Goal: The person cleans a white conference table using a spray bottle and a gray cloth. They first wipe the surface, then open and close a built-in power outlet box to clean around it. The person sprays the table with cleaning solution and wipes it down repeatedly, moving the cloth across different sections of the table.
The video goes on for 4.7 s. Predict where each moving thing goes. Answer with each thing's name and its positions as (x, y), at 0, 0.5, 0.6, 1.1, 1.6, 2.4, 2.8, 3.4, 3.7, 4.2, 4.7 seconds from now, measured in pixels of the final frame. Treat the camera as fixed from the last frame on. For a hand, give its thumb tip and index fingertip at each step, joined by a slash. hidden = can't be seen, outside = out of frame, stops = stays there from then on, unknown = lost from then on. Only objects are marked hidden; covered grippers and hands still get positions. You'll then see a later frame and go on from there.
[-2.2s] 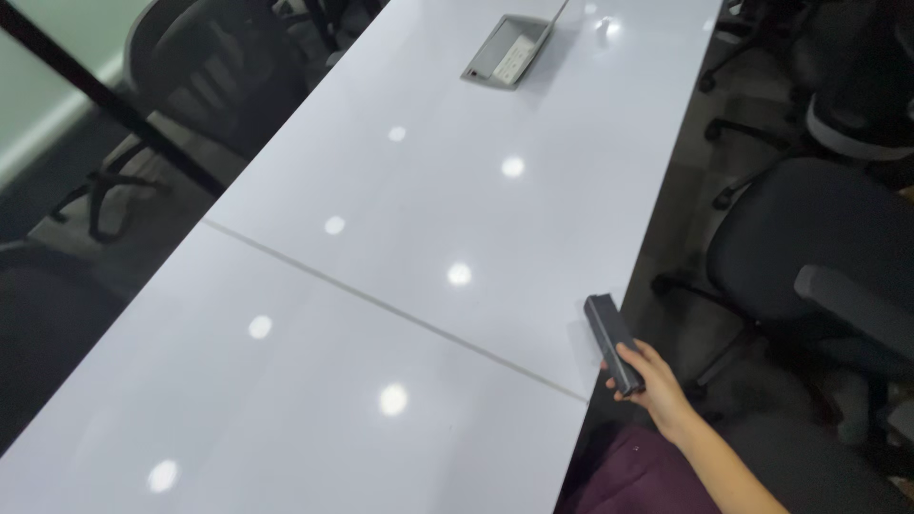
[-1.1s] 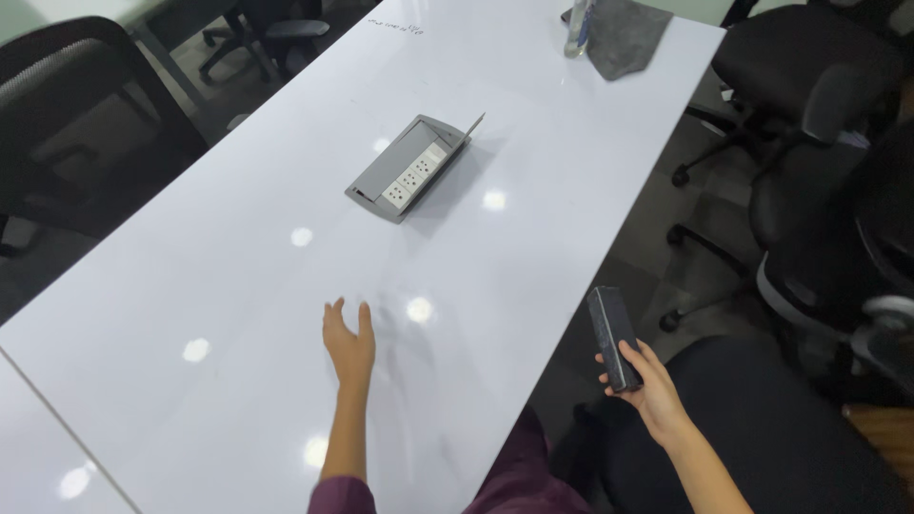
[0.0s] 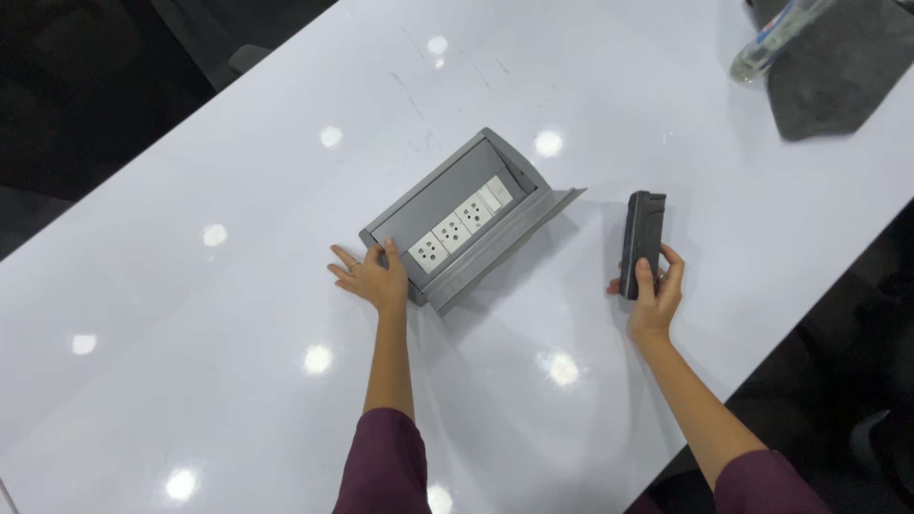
black whiteboard eraser: (643, 244) (631, 242) (636, 222) (604, 115) (568, 121) stops
gray panel with white power sockets: (450, 217) (450, 217) (450, 217) (450, 217) (450, 217) (457, 228) stops
left hand: (388, 243)/(387, 251) (384, 241)/(385, 250) (373, 237)/(369, 241) (369, 229)/(369, 238) (379, 233)/(385, 248) (378, 233)/(379, 238) (380, 233)/(379, 238) (388, 241)/(383, 244) (406, 254)/(396, 253) (396, 246)/(390, 246) (385, 233)/(377, 237)
right hand: (643, 259)/(654, 248) (636, 256)/(646, 242) (642, 237)/(652, 219) (613, 126)/(616, 108) (573, 142)/(582, 101) (451, 185)/(452, 178) (454, 183)/(458, 180) (462, 182)/(457, 183) (479, 191)/(474, 186) (471, 182)/(458, 176) (457, 179)/(450, 174)

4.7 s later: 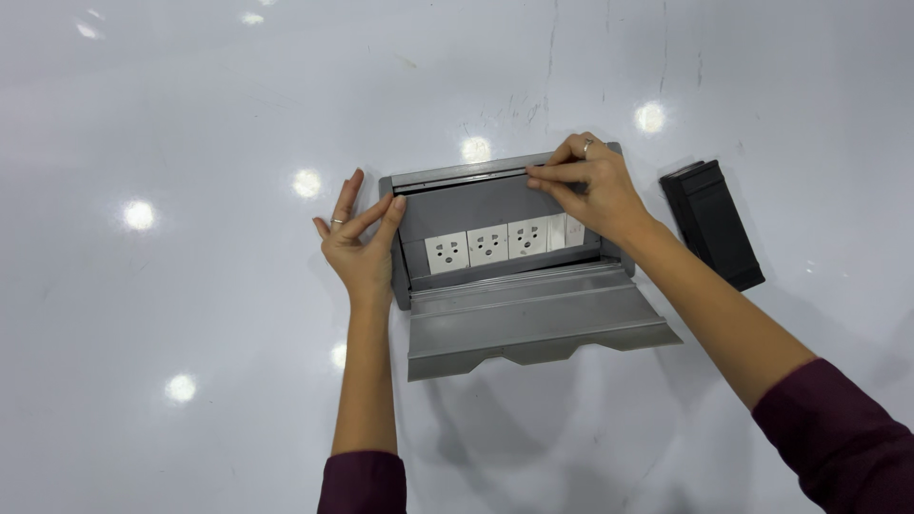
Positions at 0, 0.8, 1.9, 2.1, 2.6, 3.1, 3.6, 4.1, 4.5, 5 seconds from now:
black whiteboard eraser: (711, 226) (711, 226) outside outside outside outside outside outside outside outside
gray panel with white power sockets: (496, 230) (523, 222) stops
left hand: (406, 202)/(395, 197) (405, 196)/(380, 180) outside outside outside outside outside outside outside outside
right hand: (534, 186)/(529, 175) (618, 184)/(631, 155) outside outside outside outside outside outside outside outside

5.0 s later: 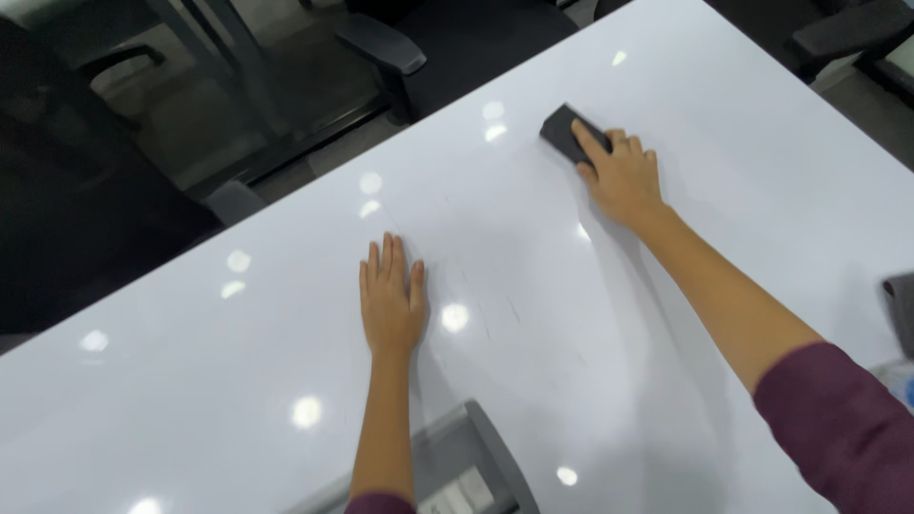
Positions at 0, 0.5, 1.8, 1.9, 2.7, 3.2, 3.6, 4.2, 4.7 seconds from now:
black whiteboard eraser: (577, 138) (578, 373) outside outside outside outside outside outside outside
left hand: (417, 267)/(397, 242) outside/(486, 484) (449, 502)/(408, 459) outside/(426, 475) outside outside outside outside outside
right hand: (581, 171)/(578, 127) (584, 401)/(572, 352) outside outside outside outside outside outside outside

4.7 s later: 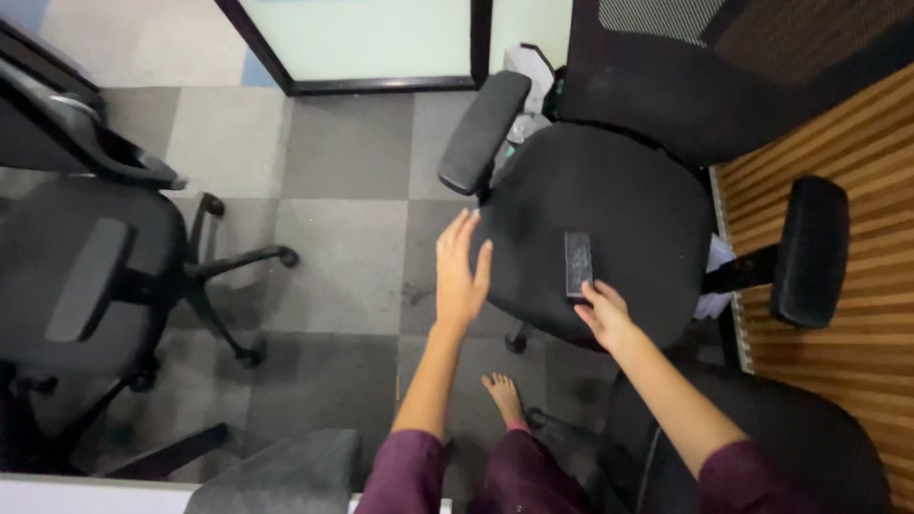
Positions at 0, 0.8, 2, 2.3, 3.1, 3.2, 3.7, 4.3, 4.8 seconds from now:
black whiteboard eraser: (578, 266) (584, 240) hidden hidden hidden hidden hidden hidden hidden
left hand: (488, 243)/(475, 214) (400, 334)/(374, 309) outside outside outside outside outside outside outside
right hand: (585, 284)/(588, 280) (553, 311)/(570, 298) outside outside outside outside outside outside outside

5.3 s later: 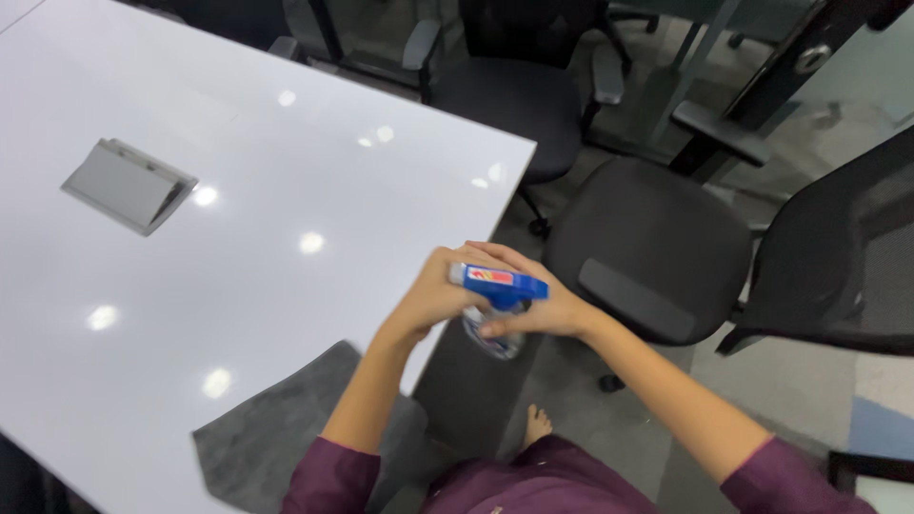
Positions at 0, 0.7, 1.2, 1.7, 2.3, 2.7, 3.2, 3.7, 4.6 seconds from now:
clear spray bottle with blue nozzle: (496, 310) (610, 260) (570, 208) (561, 202) (566, 207) (558, 209) (563, 208) (572, 212) (558, 189)
left hand: (486, 309)/(502, 282) (466, 222)/(441, 203) (420, 205)/(404, 190) (420, 199)/(402, 187) (420, 199)/(403, 187) (420, 199)/(403, 187) (420, 201)/(403, 189) (420, 200)/(403, 187) (472, 104)/(470, 89)
right hand: (487, 334)/(473, 249) (576, 233)/(576, 228) (532, 183)/(532, 183) (526, 185)/(532, 189) (537, 190)/(536, 189) (525, 209)/(535, 207) (533, 201)/(537, 201) (543, 211)/(557, 209) (541, 188)/(546, 187)

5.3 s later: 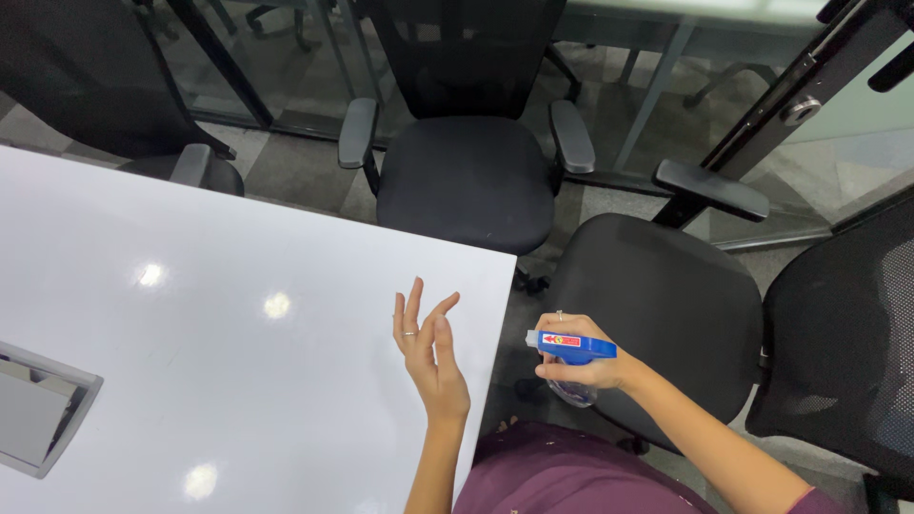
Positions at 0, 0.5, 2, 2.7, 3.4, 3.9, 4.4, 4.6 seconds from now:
clear spray bottle with blue nozzle: (573, 370) (565, 363) (576, 349) (574, 362) stops
left hand: (441, 321)/(461, 301) (484, 329)/(487, 304) (535, 300)/(525, 301) (392, 289)/(416, 284) (538, 323)/(538, 320) (541, 319)/(543, 329) (380, 274)/(392, 264) (358, 291)/(368, 277)
right hand: (537, 373)/(553, 368) (529, 362)/(533, 352) (541, 337)/(540, 328) (533, 360)/(544, 353) (543, 352)/(542, 346) (550, 347)/(546, 337) (547, 351)/(568, 354) (541, 348)/(547, 347)

